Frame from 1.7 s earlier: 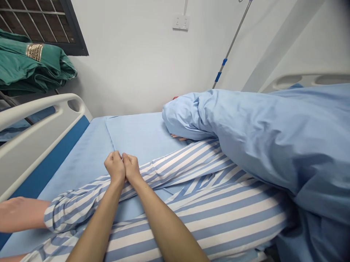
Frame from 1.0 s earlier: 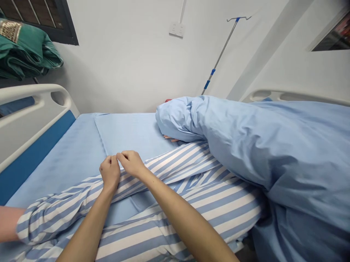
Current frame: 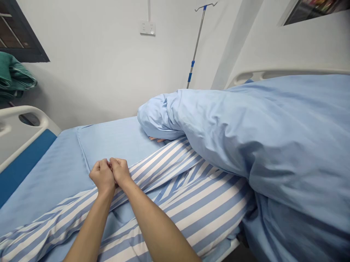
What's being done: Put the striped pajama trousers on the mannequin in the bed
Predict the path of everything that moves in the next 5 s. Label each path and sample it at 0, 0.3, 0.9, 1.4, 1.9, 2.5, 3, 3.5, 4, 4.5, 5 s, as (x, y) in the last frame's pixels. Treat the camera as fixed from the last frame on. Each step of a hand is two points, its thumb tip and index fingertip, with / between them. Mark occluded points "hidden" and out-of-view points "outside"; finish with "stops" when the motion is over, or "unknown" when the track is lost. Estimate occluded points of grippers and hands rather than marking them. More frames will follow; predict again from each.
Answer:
left hand: (107, 159)/(109, 164) (108, 161)/(111, 169) (112, 162)/(116, 168) (120, 162)/(121, 170) (127, 153)/(129, 159) (127, 155)/(131, 162) (133, 155)/(135, 160) unknown
right hand: (112, 158)/(113, 167) (113, 157)/(116, 166) (116, 153)/(121, 164) (124, 155)/(126, 165) (131, 147)/(132, 157) (129, 148)/(134, 156) (139, 144)/(142, 154) (144, 140)/(145, 149) (144, 141)/(148, 149) (150, 137)/(154, 147) (155, 136)/(156, 146)

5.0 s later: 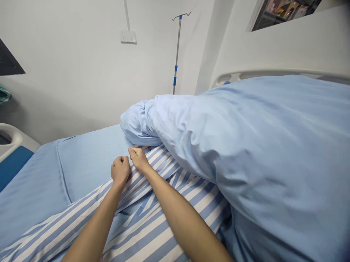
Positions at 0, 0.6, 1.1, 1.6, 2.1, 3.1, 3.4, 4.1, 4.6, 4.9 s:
left hand: (126, 158)/(128, 163) (131, 151)/(134, 155) (133, 151)/(137, 155) (140, 145)/(144, 150) (143, 143)/(147, 147) (104, 167)/(105, 176) (3, 232)/outside outside/(2, 256) outside (7, 231)/(8, 244)
right hand: (130, 148)/(132, 158) (134, 145)/(136, 153) (137, 145)/(139, 154) (144, 140)/(147, 147) (148, 139)/(149, 147) (149, 139)/(148, 147) (149, 140)/(149, 148) (4, 233)/(13, 247) outside (15, 223)/(23, 238)

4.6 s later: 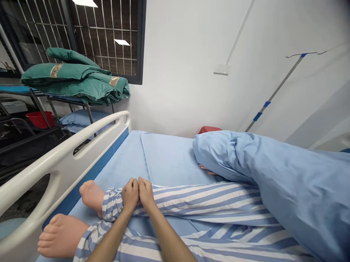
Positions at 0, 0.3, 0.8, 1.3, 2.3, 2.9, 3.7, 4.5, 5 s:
left hand: (136, 179)/(137, 187) (141, 179)/(141, 187) (153, 176)/(153, 185) (171, 175)/(171, 184) (202, 177)/(202, 186) (229, 177)/(229, 185) (223, 181)/(222, 188) (134, 178)/(132, 187) (140, 176)/(140, 185)
right hand: (140, 177)/(138, 188) (150, 178)/(150, 189) (167, 176)/(167, 187) (179, 176)/(179, 188) (213, 171)/(214, 182) (234, 172)/(227, 179) (241, 174)/(232, 178) (146, 176)/(145, 189) (147, 177)/(144, 189)

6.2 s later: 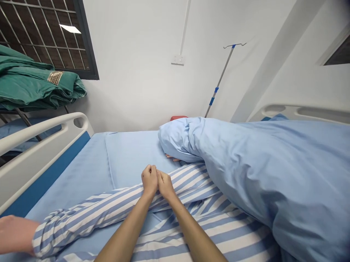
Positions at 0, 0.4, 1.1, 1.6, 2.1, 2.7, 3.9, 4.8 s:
left hand: (152, 168)/(153, 176) (167, 167)/(169, 174) (132, 218)/(128, 233) outside outside outside outside (59, 261)/(68, 253)
right hand: (158, 168)/(156, 178) (175, 164)/(172, 173) (175, 176)/(173, 185) (143, 247)/(145, 256) (144, 248)/(146, 255) (146, 246)/(146, 253) (147, 244)/(146, 251) (51, 260)/outside

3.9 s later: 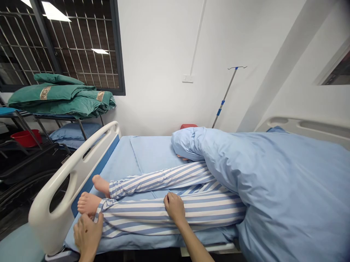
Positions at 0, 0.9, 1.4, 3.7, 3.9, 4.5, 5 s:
left hand: (102, 210)/(94, 215) (124, 199)/(125, 198) (125, 190)/(128, 194) (137, 192)/(139, 194) (139, 190)/(141, 195) (145, 185)/(148, 193) (148, 191)/(149, 193)
right hand: (168, 196)/(168, 200) (126, 191)/(126, 199) (129, 189)/(125, 197) (142, 185)/(138, 193) (145, 185)/(142, 192) (150, 188)/(145, 194) (153, 186)/(150, 192)

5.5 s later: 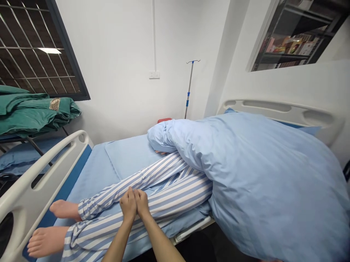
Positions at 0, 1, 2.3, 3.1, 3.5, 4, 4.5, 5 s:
left hand: (129, 189)/(134, 197) (135, 194)/(138, 197) (151, 186)/(154, 194) (150, 191)/(153, 198) (101, 208)/(102, 218) (99, 213)/(102, 212) (95, 215)/(99, 213) (95, 204)/(101, 210)
right hand: (136, 189)/(133, 199) (141, 190)/(138, 198) (153, 183)/(153, 191) (156, 189)/(159, 197) (155, 191)/(159, 198) (125, 200)/(127, 209) (92, 209)/(90, 221) (100, 205)/(97, 215)

